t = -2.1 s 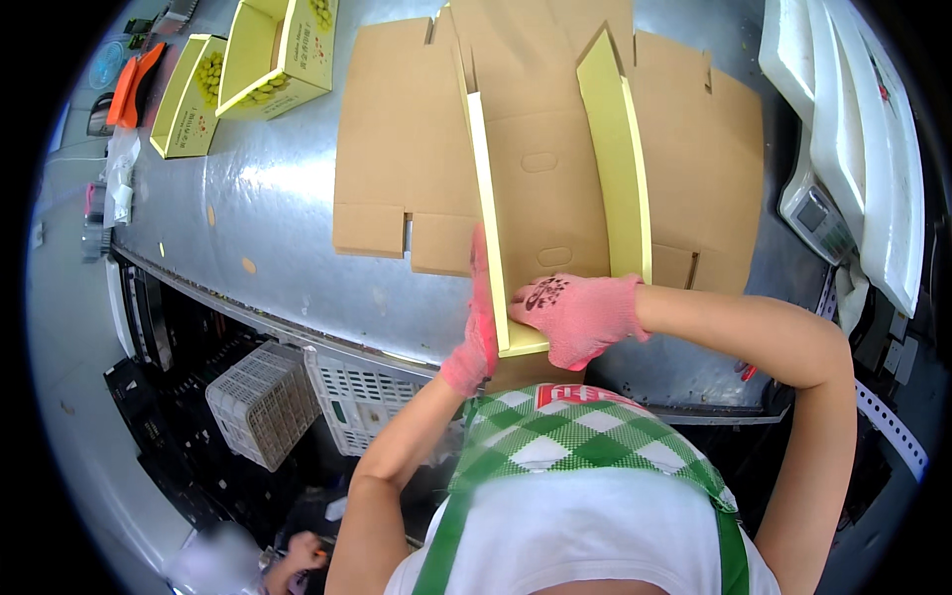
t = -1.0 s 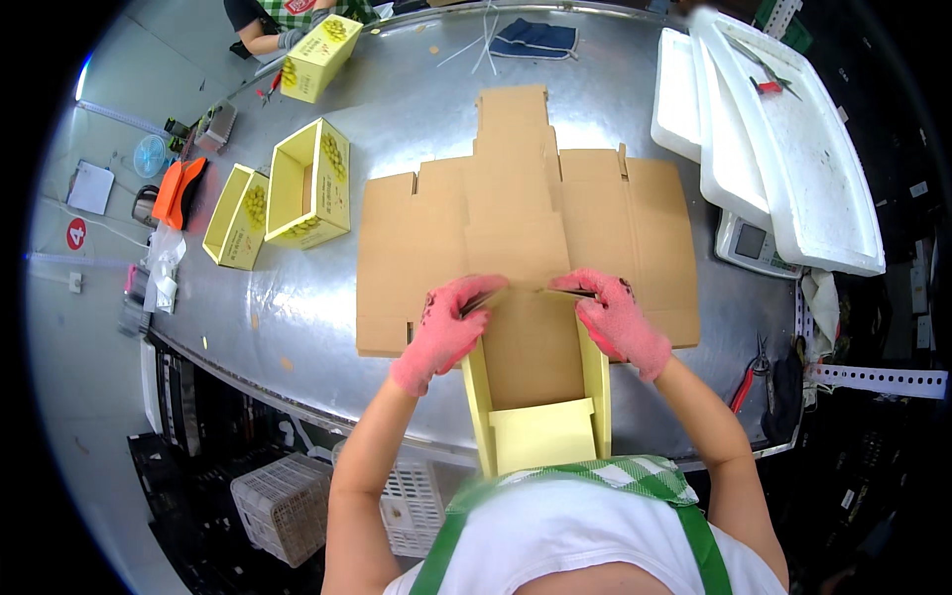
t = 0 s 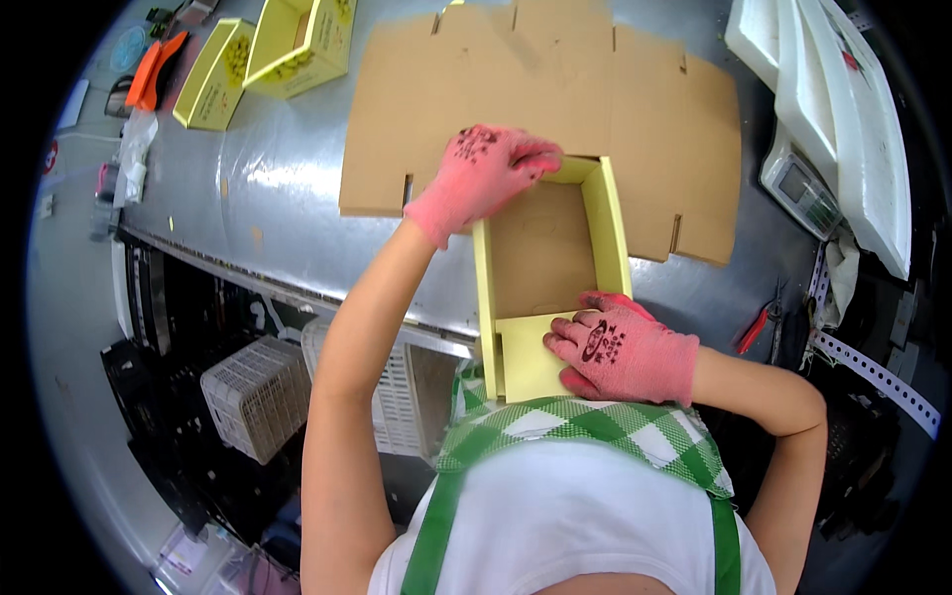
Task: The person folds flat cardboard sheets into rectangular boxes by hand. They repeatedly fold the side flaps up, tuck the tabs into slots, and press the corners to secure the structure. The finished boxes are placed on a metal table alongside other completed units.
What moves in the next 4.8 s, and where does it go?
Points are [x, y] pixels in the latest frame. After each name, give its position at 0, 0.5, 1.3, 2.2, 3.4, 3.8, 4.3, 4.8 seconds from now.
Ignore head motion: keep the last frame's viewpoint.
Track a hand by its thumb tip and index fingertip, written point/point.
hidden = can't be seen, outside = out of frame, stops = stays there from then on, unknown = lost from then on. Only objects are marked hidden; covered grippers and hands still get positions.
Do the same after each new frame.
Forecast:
yellow cardboard box: [547, 275] [555, 269] [562, 272] [546, 249] [519, 243] [507, 260] [514, 257] [505, 261]
left hand: [545, 165]/[548, 150] [549, 153]/[551, 130] [514, 328]/[510, 302] [521, 397]/[545, 349] [535, 384]/[567, 332] [533, 408]/[580, 335] [534, 398]/[584, 333] [513, 405]/[566, 350]
right hand: [575, 379]/[563, 344] [548, 399]/[540, 364] [541, 410]/[523, 366] [550, 394]/[558, 365] [603, 304]/[586, 270] [600, 308]/[593, 270] [622, 305]/[604, 269] [565, 295]/[569, 246]

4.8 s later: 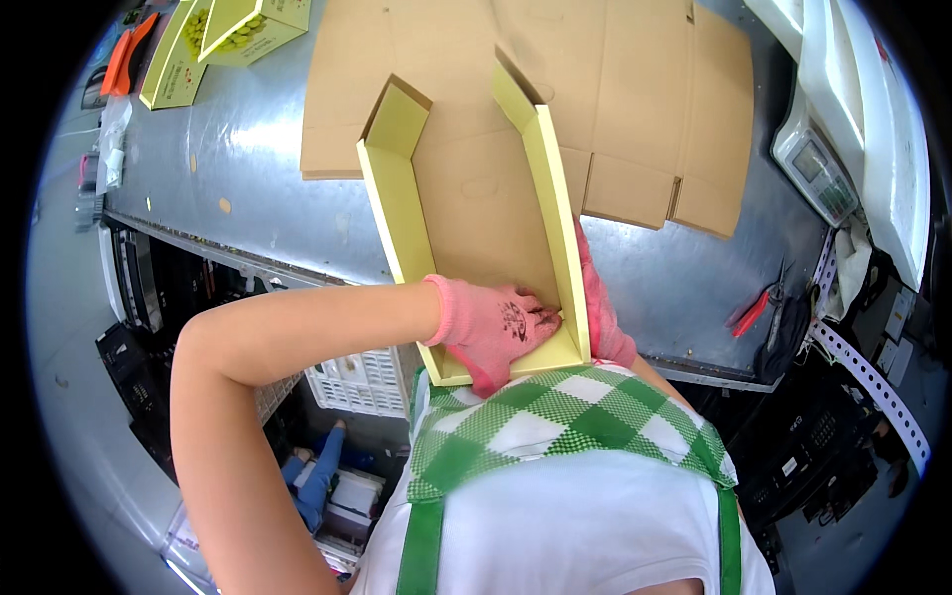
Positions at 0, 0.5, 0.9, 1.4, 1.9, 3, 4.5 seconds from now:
yellow cardboard box: [479, 231] [502, 180] [518, 133] [520, 175] [541, 241] [553, 254] [531, 226]
left hand: [485, 387]/[546, 328] [504, 323]/[562, 280] [540, 281]/[579, 194] [469, 76]/[468, 37] [529, 161]/[534, 135] [509, 202]/[521, 129] [588, 124]/[597, 80]
right hand: [543, 274]/[552, 215] [625, 206]/[595, 156] [650, 153]/[621, 123] [564, 78]/[536, 47] [601, 67]/[583, 40] [585, 183]/[572, 139] [607, 123]/[580, 119]

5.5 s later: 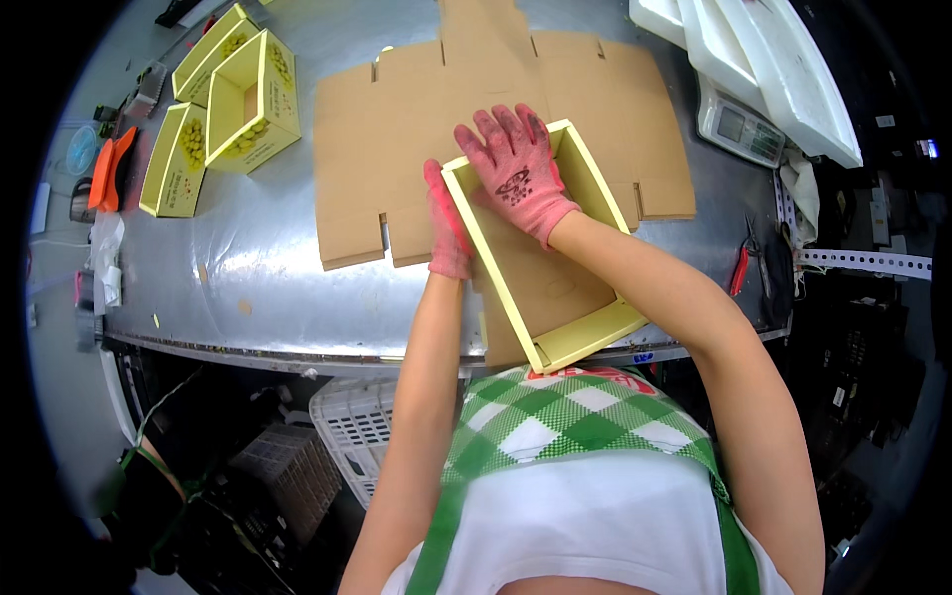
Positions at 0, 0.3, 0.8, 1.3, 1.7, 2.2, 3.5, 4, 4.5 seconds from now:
yellow cardboard box: [544, 250] [544, 247] [541, 252] [527, 260] [546, 257] [546, 257] [546, 250] [547, 257] [549, 247]
left hand: [423, 165]/[474, 154] [417, 175]/[468, 161] [406, 172]/[448, 159] [420, 198]/[427, 170] [380, 269]/[390, 225] unknown
right hand: [480, 184]/[458, 131] [473, 175]/[449, 139] [482, 154]/[476, 111] [537, 160]/[522, 138] [664, 186]/[640, 167] [649, 274]/[624, 230] [565, 382]/[544, 351] [640, 225]/[631, 184] [630, 222]/[596, 209]

